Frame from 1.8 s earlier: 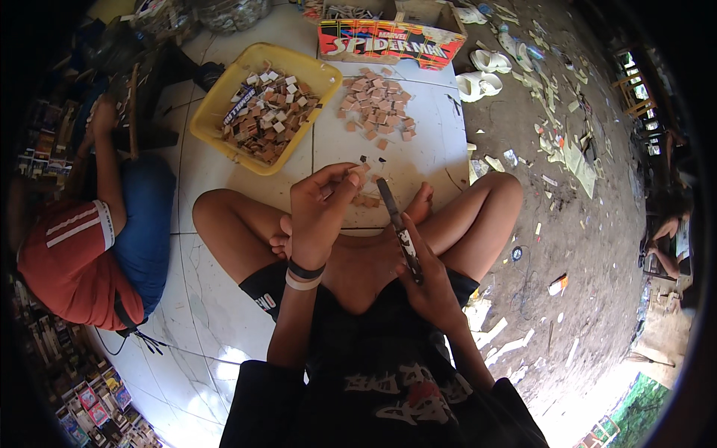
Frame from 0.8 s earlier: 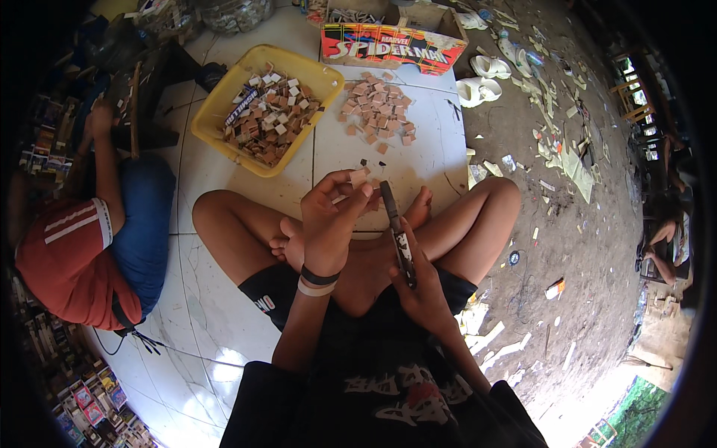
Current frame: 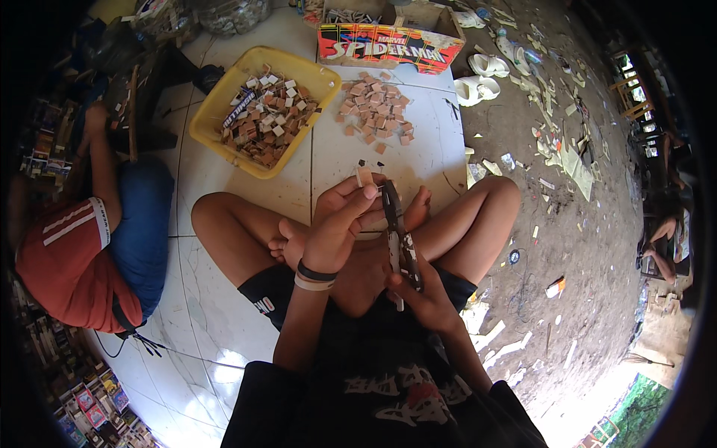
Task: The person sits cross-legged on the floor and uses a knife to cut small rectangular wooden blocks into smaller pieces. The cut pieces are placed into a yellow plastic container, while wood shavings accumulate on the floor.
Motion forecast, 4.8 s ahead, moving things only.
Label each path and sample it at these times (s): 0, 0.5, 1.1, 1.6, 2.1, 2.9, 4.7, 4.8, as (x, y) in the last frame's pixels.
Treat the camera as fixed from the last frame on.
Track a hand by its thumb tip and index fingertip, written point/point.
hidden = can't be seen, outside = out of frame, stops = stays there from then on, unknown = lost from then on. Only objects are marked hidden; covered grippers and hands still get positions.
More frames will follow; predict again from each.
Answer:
pliers with worn black-and-white handles: (398, 235) (397, 237) (398, 237) (397, 237) (398, 252) (409, 244) (438, 241) (437, 242)
small wooden square with wire: (364, 176) (353, 184) (354, 183) (353, 183) (360, 188) (383, 193) hidden hidden
left hand: (368, 185)/(381, 174) (368, 188)/(378, 185) (370, 189)/(378, 187) (367, 188)/(376, 185) (374, 194)/(383, 189) (379, 194)/(383, 181) (378, 176)/(374, 167) (377, 182)/(374, 172)
right hand: (390, 280)/(395, 237) (393, 274)/(403, 223) (395, 274)/(405, 222) (395, 277)/(402, 225) (406, 293)/(385, 268) (405, 283)/(400, 254) (426, 261)/(424, 254) (424, 261)/(422, 254)

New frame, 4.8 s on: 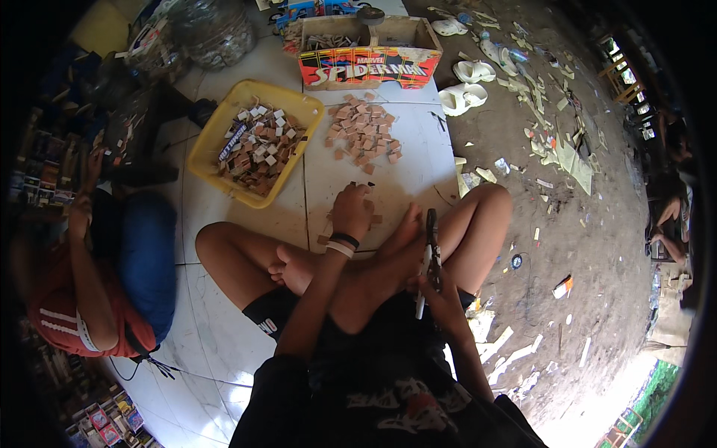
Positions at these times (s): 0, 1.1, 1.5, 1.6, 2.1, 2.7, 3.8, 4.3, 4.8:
pliers with worn black-and-white handles: (431, 255) (403, 251) (401, 250) (402, 249) (399, 248) (387, 248) stops
small wooden square with wire: hidden (370, 207) (370, 207) (370, 206) (369, 206) (365, 204) (352, 192) (354, 191) (351, 196)
left hand: (370, 201)/(367, 192) (376, 209)/(370, 200) (375, 211)/(369, 201) (376, 211)/(369, 201) (375, 210)/(368, 202) (365, 210)/(361, 199) (348, 194)/(350, 189) (359, 197)/(355, 189) (364, 202)/(359, 193)
right hand: (419, 276)/(418, 269) (395, 286)/(399, 263) (393, 285)/(398, 260) (394, 284)/(399, 258) (390, 284)/(399, 254) (382, 284)/(392, 246) (391, 278)/(395, 234) (389, 278)/(396, 234) (385, 277)/(396, 234)

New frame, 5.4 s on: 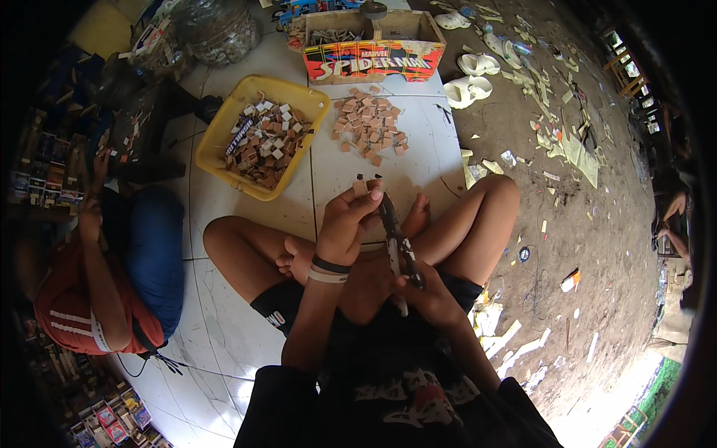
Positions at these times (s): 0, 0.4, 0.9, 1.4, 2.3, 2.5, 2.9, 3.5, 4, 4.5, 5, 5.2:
pliers with worn black-and-white handles: (398, 244) (397, 252) (400, 246) (408, 245) (403, 256) (419, 254) (417, 244) (408, 236) stops
small wooden square with wire: (360, 188) (362, 188) (364, 183) (382, 197) (381, 213) hidden hidden hidden hidden hidden hidden hidden
left hand: (376, 192)/(380, 183) (377, 193)/(381, 185) (358, 182)/(362, 178) (380, 197)/(381, 191) (378, 215)/(379, 207) (368, 211)/(361, 200) (364, 182)/(362, 172) (370, 186)/(366, 179) (374, 193)/(370, 184) (372, 195)/(369, 186) (366, 194)/(367, 187) (374, 192)/(375, 178)
right hand: (394, 281)/(389, 254) (402, 284)/(386, 256) (394, 281)/(391, 259) (406, 275)/(398, 257) (393, 286)/(394, 276) (405, 277)/(411, 260) (406, 271)/(411, 253) (399, 271)/(409, 237) (397, 272)/(407, 234) (397, 271)/(408, 230) (395, 271)/(407, 229) (394, 280)/(400, 236)

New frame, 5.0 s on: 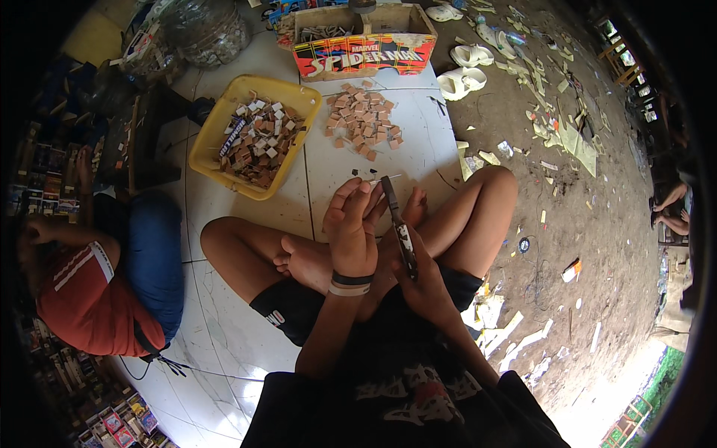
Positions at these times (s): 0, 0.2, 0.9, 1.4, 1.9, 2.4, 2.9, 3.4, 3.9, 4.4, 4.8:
pliers with worn black-and-white handles: (400, 226) (400, 230) (403, 218) (397, 226) (398, 227) (399, 238) (401, 241) (404, 244) (401, 240) stops
small wooden square with wire: (370, 184) (371, 183) (351, 174) (353, 172) (351, 174) (364, 169) (366, 170) (365, 175) (375, 184) stops
left hand: (360, 189)/(361, 182) (368, 187)/(368, 173) (350, 175)/(347, 161) (356, 175)/(352, 161) (371, 179)/(370, 165) (371, 177)/(377, 171) (373, 176)/(376, 168) (363, 175)/(367, 171) (375, 187)/(379, 183) stops
right hand: (393, 266)/(404, 223) (392, 275)/(397, 230) (401, 254)/(411, 207) (400, 257)/(407, 209) (395, 261)/(403, 213) (403, 276)/(388, 246) (413, 281)/(392, 245) (399, 273)/(400, 242) (401, 270)/(397, 239) (401, 270)/(398, 239) (398, 273)/(389, 257)

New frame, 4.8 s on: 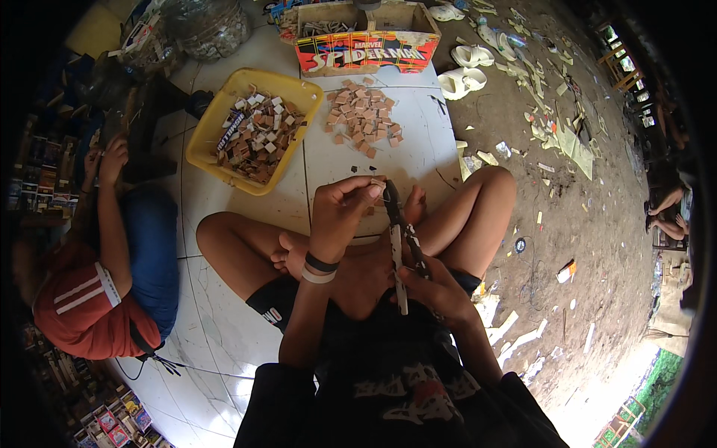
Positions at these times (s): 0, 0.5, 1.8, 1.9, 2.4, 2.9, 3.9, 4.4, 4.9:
pliers with worn black-and-white handles: (402, 236) (396, 242) (412, 229) (407, 230) (403, 230) (406, 230) (407, 222) (404, 228) (397, 232)
small wooden square with wire: (378, 184) (372, 203) hidden hidden hidden hidden hidden hidden hidden
small wooden square with wire: hidden hidden (358, 170) (358, 171) (375, 185) (374, 187) (362, 182) (352, 178) (365, 181)
left hand: (377, 189)/(381, 181) (371, 210)/(376, 202) (359, 173)/(355, 165) (360, 177)/(356, 171) (369, 186)/(367, 182) (370, 187)/(367, 185) (355, 187)/(361, 172) (350, 182)/(355, 165) (362, 185)/(364, 170)
right hand: (398, 272)/(389, 256) (385, 278)/(390, 263) (403, 264)/(405, 245) (400, 266)/(403, 239) (397, 267)/(405, 231) (400, 268)/(408, 230) (407, 252)/(419, 205) (407, 264)/(410, 216) (399, 270)/(403, 218)

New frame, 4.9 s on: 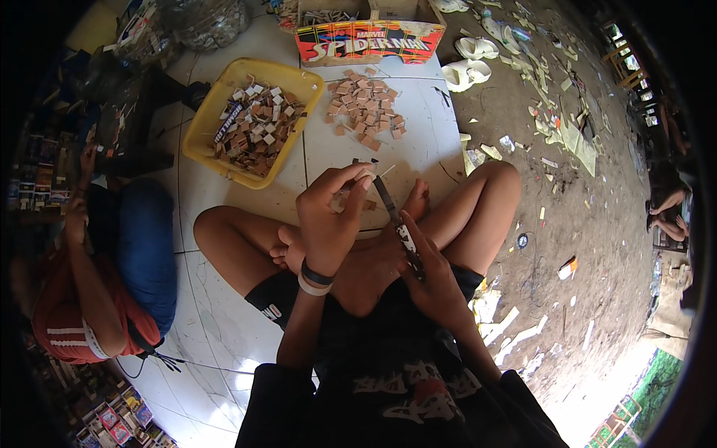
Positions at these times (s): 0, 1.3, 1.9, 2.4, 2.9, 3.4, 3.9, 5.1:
pliers with worn black-and-white handles: (400, 227) (408, 227) (409, 228) (404, 254) (403, 253) (410, 246) (410, 244) (426, 246)
small wooden square with wire: (367, 175) (356, 172) (358, 172) (361, 182) (364, 179) (381, 197) (382, 196) hidden
left hand: (365, 179)/(366, 164) (358, 177)/(359, 164) (364, 182)/(362, 160) (375, 190)/(381, 173) (361, 181)/(365, 175) (378, 199)/(378, 188) (379, 202)/(379, 188) (355, 191)/(355, 182)
right hand: (402, 267)/(407, 213) (409, 271)/(412, 218) (408, 271)/(411, 219) (416, 293)/(392, 277) (403, 291)/(399, 257) (409, 285)/(404, 253) (410, 287)/(402, 262) (414, 275)/(415, 260)

